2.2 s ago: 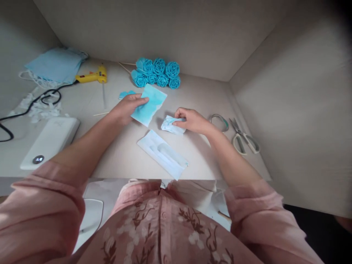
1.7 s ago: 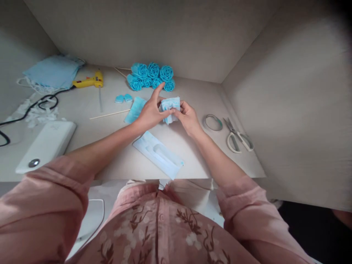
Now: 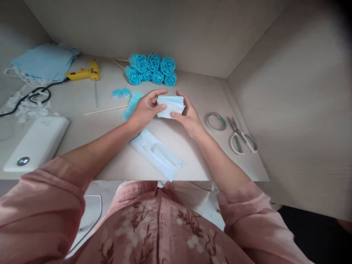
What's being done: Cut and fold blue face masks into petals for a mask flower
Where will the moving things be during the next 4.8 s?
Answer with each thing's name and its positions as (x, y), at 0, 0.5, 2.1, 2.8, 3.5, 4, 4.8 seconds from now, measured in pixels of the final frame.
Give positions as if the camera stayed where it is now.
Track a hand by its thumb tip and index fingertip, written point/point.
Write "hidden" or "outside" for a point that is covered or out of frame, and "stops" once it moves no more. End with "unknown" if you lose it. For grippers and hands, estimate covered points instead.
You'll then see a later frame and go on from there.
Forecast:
stack of small cut mask pieces: (171, 106) (170, 109) (167, 111) (168, 113) (166, 119) stops
left hand: (168, 106)/(168, 92) (169, 114)/(168, 94) (166, 112)/(168, 88) (170, 113)/(173, 90) (169, 109)/(170, 91) (170, 109)/(171, 88) (173, 114)/(174, 89)
right hand: (170, 110)/(176, 90) (170, 113)/(170, 96) (169, 114)/(171, 98) (173, 110)/(175, 109) (172, 112)/(173, 112) (172, 111)/(172, 108) (172, 111)/(172, 107)

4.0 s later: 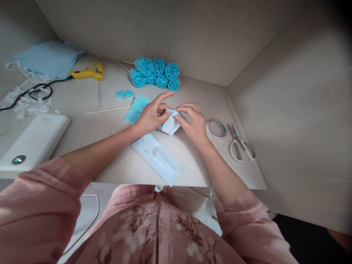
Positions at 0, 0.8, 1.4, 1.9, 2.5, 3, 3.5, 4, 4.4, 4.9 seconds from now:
stack of small cut mask pieces: (171, 122) (173, 123) (175, 117) (174, 119) (170, 119) (175, 118) (172, 122) stops
blue pleated mask piece: (136, 109) (136, 109) (136, 109) (136, 109) (136, 109) (136, 109) (136, 109) (160, 103) (161, 115) (166, 106)
left hand: (173, 114)/(175, 93) (176, 118)/(178, 94) (170, 121)/(171, 100) (170, 116)/(167, 116) (161, 111)/(169, 96) (163, 125)/(171, 129) (142, 98)/(140, 93) (157, 88)/(149, 91) (164, 99)/(163, 98) (153, 101)/(148, 106)
right hand: (174, 116)/(174, 112) (174, 116)/(175, 111) (175, 121)/(170, 110) (172, 120)/(173, 104) (177, 118)/(176, 107) (180, 116)/(174, 113) (182, 111)/(176, 109) (171, 99)/(170, 86) (159, 107)/(162, 110) (179, 102)/(180, 102)

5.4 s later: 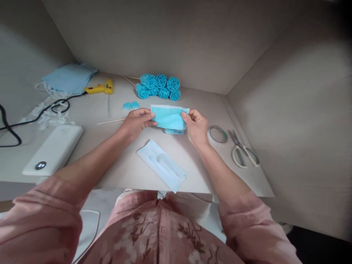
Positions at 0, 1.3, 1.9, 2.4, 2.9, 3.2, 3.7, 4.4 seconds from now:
blue pleated mask piece: (169, 117) (168, 143) (161, 125) (163, 120) (190, 107) (190, 107) (185, 109) (165, 124)
wooden skewer with blue tip: (114, 121) (114, 121) (114, 121) (114, 121) (126, 119) (130, 111) (121, 115) (115, 126)
left hand: (158, 114)/(152, 115) (171, 128)/(164, 130) (151, 106)/(147, 114) (152, 104)/(148, 113) (138, 119)/(139, 118) (139, 108)/(141, 110) (135, 110)/(135, 115) (145, 101)/(155, 102)
right hand: (182, 113)/(185, 119) (168, 128)/(174, 137) (174, 123)/(176, 129) (175, 116)/(179, 122) (198, 104)/(196, 111) (198, 104)/(196, 111) (194, 105)/(193, 115) (178, 119)/(179, 127)

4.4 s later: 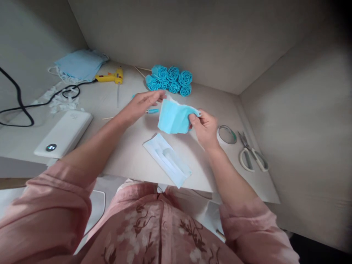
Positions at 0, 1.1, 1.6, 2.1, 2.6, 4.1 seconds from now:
blue pleated mask piece: (177, 117) (189, 102) (198, 108) (169, 112) (176, 117) (177, 116)
right hand: (190, 113)/(190, 122) (203, 103)/(199, 106) (202, 104)/(201, 108) (176, 125)/(165, 123) (182, 117)/(179, 118) (186, 112)/(186, 119)

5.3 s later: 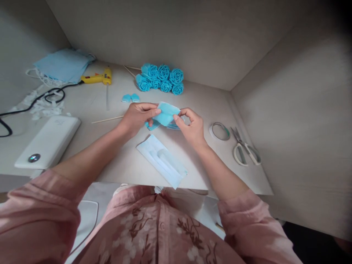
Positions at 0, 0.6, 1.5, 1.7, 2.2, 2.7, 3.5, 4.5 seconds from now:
blue pleated mask piece: (167, 114) (170, 121) (137, 89) (133, 88) (145, 97) (154, 99) (161, 109) (166, 116)
left hand: (163, 111)/(161, 113) (167, 118)/(167, 121) (135, 86)/(133, 93) (131, 84)/(127, 89) (142, 90)/(140, 94) (150, 98)/(151, 99) (157, 105)/(156, 109) (163, 115)/(161, 118)
right hand: (174, 115)/(177, 119) (169, 122)/(169, 110) (161, 127)/(155, 123) (158, 123)/(154, 125) (163, 97)/(160, 103) (150, 103)/(154, 104) (161, 112)/(165, 110) (172, 107)/(173, 109)

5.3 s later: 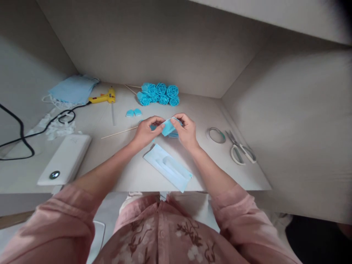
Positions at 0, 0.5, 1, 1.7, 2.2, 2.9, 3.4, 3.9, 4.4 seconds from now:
blue pleated mask piece: (168, 127) (167, 122) (162, 120) (165, 126) (167, 125) (167, 124) (167, 125) (161, 120) (165, 128)
left hand: (165, 126)/(165, 125) (164, 123)/(160, 125) (160, 118)/(155, 120) (164, 125)/(162, 126) (165, 125)/(161, 128) (163, 123)/(162, 127) (162, 122)/(160, 122) (160, 117)/(153, 118) (168, 127)/(162, 123)
right hand: (171, 119)/(171, 121) (163, 126)/(165, 111) (167, 122)/(167, 111) (170, 119)/(169, 120) (173, 117)/(171, 118) (172, 118)/(171, 119) (163, 126)/(166, 112) (166, 123)/(167, 112) (166, 121)/(167, 124)

